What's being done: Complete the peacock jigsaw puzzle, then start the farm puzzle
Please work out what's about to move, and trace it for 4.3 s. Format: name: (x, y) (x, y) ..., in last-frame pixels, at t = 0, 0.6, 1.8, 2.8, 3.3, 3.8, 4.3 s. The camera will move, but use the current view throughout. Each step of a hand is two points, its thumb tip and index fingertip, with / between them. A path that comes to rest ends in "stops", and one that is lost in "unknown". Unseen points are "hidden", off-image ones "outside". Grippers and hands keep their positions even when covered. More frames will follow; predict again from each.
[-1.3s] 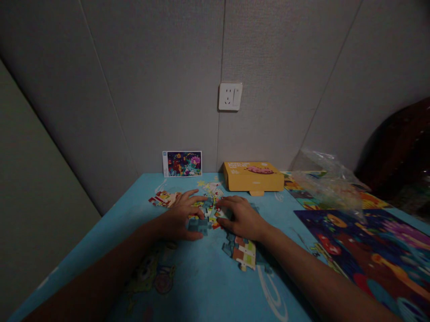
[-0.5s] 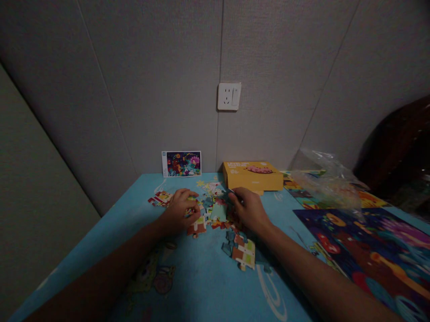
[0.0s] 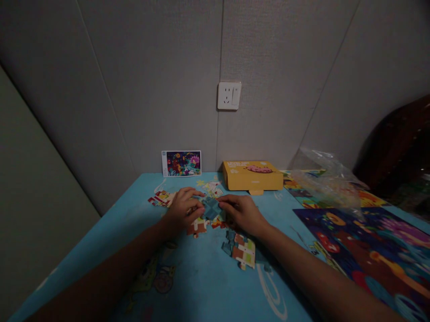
orange and green patchwork puzzle piece: (244, 251) (244, 251) (231, 253) (211, 219) (211, 221) hidden hidden
left hand: (203, 208)/(202, 213) (202, 214)/(206, 205) (225, 271)/(233, 240) (200, 226)/(216, 220) (201, 226)/(217, 220) (218, 223)/(223, 224) (204, 204)/(205, 196)
right hand: (219, 205)/(214, 205) (250, 218)/(243, 201) (237, 234)/(239, 238) (237, 270)/(216, 241) (238, 270)/(224, 237) (230, 228)/(229, 228) (273, 270)/(255, 228)

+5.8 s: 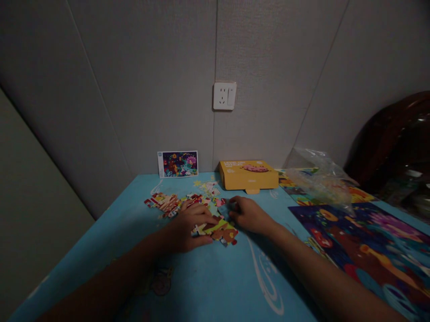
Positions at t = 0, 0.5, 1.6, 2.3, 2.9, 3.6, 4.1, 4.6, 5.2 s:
brown and green puzzle piece: (224, 233) (224, 233) (224, 233) (224, 233) (213, 252) (201, 276) stops
pale green puzzle piece: hidden hidden hidden hidden hidden hidden (212, 222) (214, 205) (209, 216)
left hand: (212, 242)/(219, 226) (210, 241)/(219, 228) (205, 237)/(220, 227) (197, 210)/(193, 198) (203, 234)/(210, 214) (198, 215)/(200, 207) (201, 225)/(204, 207) (197, 224)/(204, 210) (202, 226)/(198, 213)
right hand: (233, 214)/(229, 203) (226, 217)/(231, 210) (236, 226)/(238, 223) (239, 246)/(238, 225) (245, 225)/(230, 218) (226, 217)/(214, 210) (222, 221)/(211, 215) (224, 207)/(223, 212) (219, 221)/(212, 205)

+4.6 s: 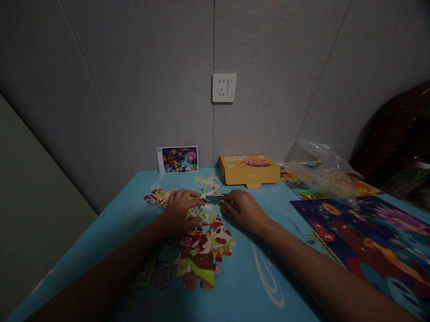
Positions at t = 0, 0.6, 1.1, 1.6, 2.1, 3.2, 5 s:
double-sided puzzle picture card: (178, 159) (178, 159) (178, 159) (178, 159) (178, 159) (171, 167) (217, 173)
pale green puzzle piece: (214, 199) (209, 211) (212, 207) (214, 200) (216, 198) hidden hidden
left hand: (197, 218)/(204, 205) (203, 221)/(198, 208) (199, 209)/(200, 206) (194, 198)/(194, 199) (194, 197)/(195, 191) (175, 171)/(176, 170) (180, 183)/(191, 187)
right hand: (224, 202)/(224, 207) (219, 215)/(212, 200) (220, 211)/(213, 199) (227, 202)/(226, 203) (223, 203)/(221, 199) (218, 203)/(213, 197) (215, 201)/(215, 197)

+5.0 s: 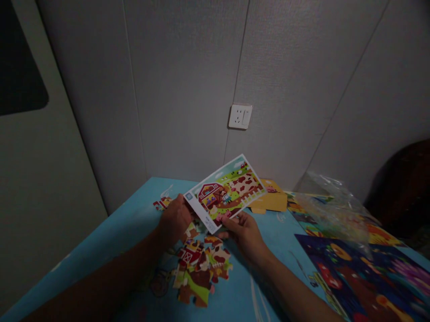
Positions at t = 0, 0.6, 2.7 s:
double-sided puzzle picture card: (225, 193) (217, 197) (199, 173)
left hand: (191, 196)/(200, 201) (193, 197)/(190, 185) (186, 172)/(181, 175)
right hand: (220, 219)/(220, 215) (237, 206)/(240, 213) (236, 205)/(233, 209)

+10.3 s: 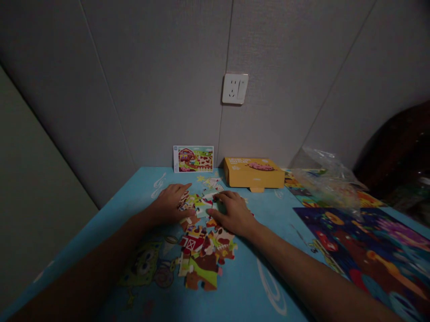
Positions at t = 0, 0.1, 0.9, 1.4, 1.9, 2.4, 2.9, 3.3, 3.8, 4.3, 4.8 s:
red and white barn puzzle piece: hidden hidden (184, 202) (189, 198) (205, 204) (205, 204) (204, 204) (203, 204) (205, 206) (202, 206) (204, 202)
left hand: (194, 210)/(193, 185) (194, 211)/(189, 184) (193, 216)/(183, 195) (194, 210)/(193, 191) (205, 218)/(211, 187) (200, 210)/(201, 196) (199, 211)/(203, 196) (199, 212)/(204, 197) (199, 212)/(202, 199) (199, 215)/(202, 200) (200, 211)/(202, 192)
right hand: (209, 210)/(214, 197) (209, 210)/(214, 198) (210, 210)/(213, 199) (211, 209)/(213, 198) (204, 210)/(204, 196) (210, 211)/(209, 199) (211, 214)/(207, 189) (213, 209)/(211, 193) (220, 197)/(217, 200) (213, 203)/(212, 194) (212, 207)/(209, 193)

